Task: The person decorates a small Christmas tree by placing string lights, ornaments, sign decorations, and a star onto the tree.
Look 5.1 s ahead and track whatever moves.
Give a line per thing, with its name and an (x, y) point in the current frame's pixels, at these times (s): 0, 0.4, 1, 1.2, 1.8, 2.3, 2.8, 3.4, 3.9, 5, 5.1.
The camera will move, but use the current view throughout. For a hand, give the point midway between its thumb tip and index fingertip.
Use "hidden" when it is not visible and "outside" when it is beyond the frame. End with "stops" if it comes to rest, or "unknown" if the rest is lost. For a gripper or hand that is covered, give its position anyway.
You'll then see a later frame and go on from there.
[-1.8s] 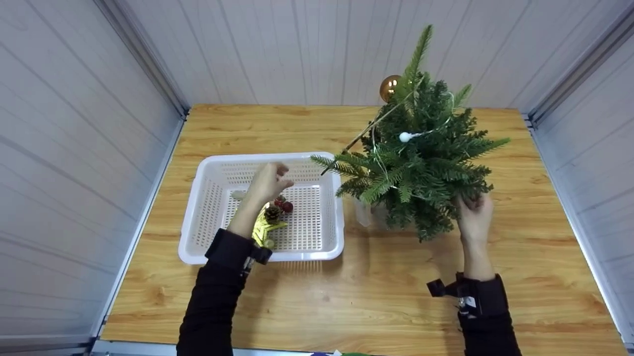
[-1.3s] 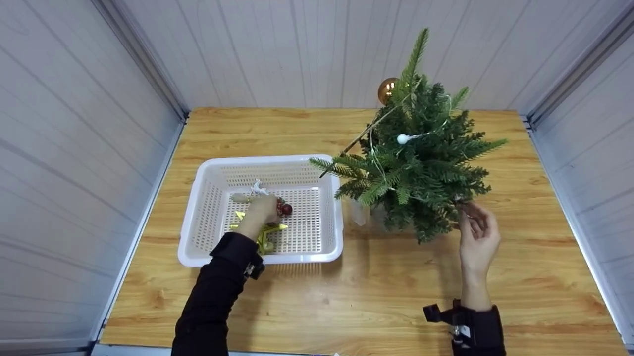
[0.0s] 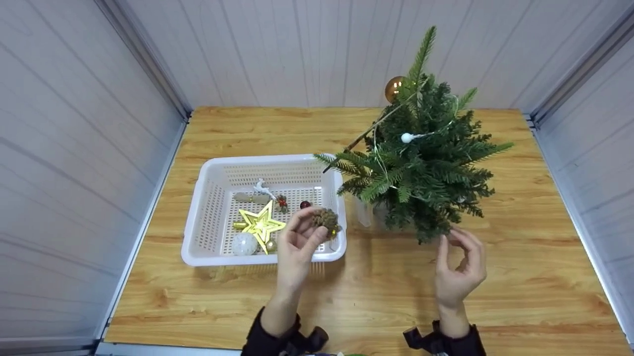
brown pine cone ornament: (325, 222) (361, 242) (374, 256) (367, 261) (348, 219) (357, 185) (359, 185) stops
left hand: (321, 217) (354, 238) (367, 241) (363, 242) (346, 191) (353, 158) (365, 148) (356, 153) (360, 158) (353, 169) (347, 171)
right hand: (443, 234) (372, 262) (367, 245) (358, 235) (359, 195) (365, 152) (378, 143) (357, 150) (372, 153) (376, 162) (382, 163)

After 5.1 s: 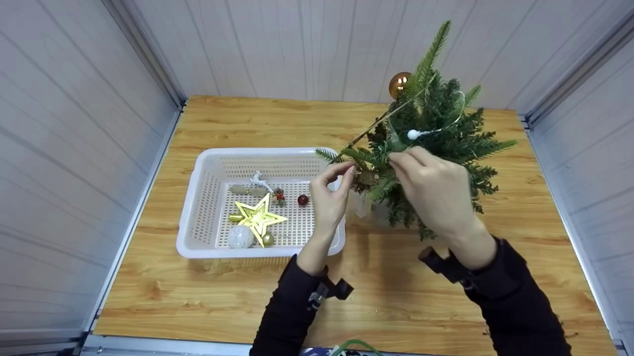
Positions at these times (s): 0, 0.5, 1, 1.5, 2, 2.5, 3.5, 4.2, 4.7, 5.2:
red ball ornament: (303, 200) (303, 200) (303, 200) (305, 190) (307, 180) (309, 171) (382, 246) (409, 249) (413, 220) (415, 216)
left hand: (351, 164) (295, 178) (285, 187) (301, 196) (302, 198) (304, 174) (380, 245) (404, 247) (412, 218) (414, 214)
right hand: (391, 156) (465, 176) (468, 178) (468, 178) (466, 175) (469, 169) (389, 231) (438, 211) (428, 181) (427, 177)

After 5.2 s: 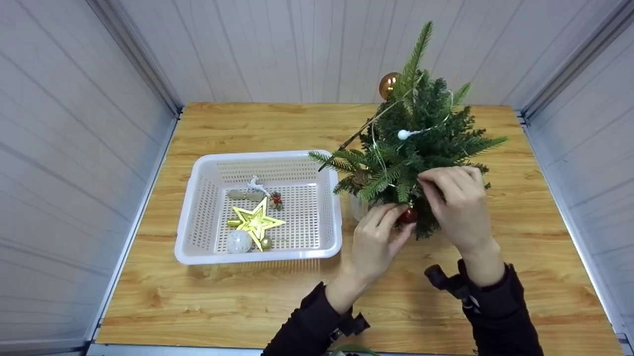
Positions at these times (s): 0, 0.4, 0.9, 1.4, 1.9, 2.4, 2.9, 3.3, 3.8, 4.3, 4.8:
white speckled ball ornament: (239, 242) (239, 242) (239, 242) (243, 241) (245, 239) (290, 214) (359, 247) (365, 253) (370, 256) (375, 266) (376, 257)
left hand: (407, 213) (404, 217) (347, 220) (247, 223) (242, 235) (285, 214) (349, 245) (355, 252) (362, 254) (381, 247) (385, 237)
right hand: (417, 176) (463, 167) (454, 186) (445, 190) (444, 195) (444, 193) (450, 206) (382, 257) (392, 250) (385, 243) (381, 241)

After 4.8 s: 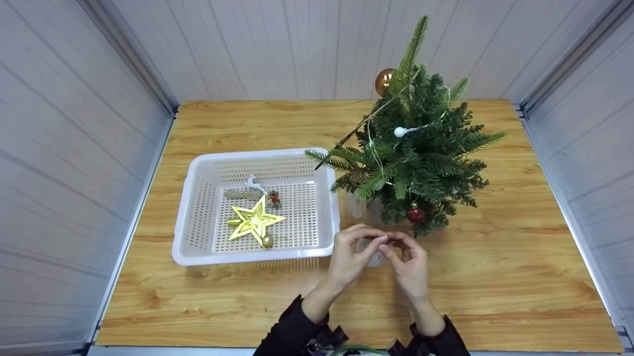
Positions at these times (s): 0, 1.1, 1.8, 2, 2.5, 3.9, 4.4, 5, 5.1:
white speckled ball ornament: (373, 256) (376, 235) (376, 234) (380, 232) stops
red berry sprig ornament: (274, 199) (274, 199) (274, 199) (274, 199) (274, 199) hidden hidden (318, 190) hidden
left hand: (383, 236) (380, 211) (380, 208) (376, 210) (330, 211) (273, 195) (275, 191) (314, 194) unknown
right hand: (378, 239) (389, 225) (389, 227) (393, 228) (452, 220) (470, 180) stops

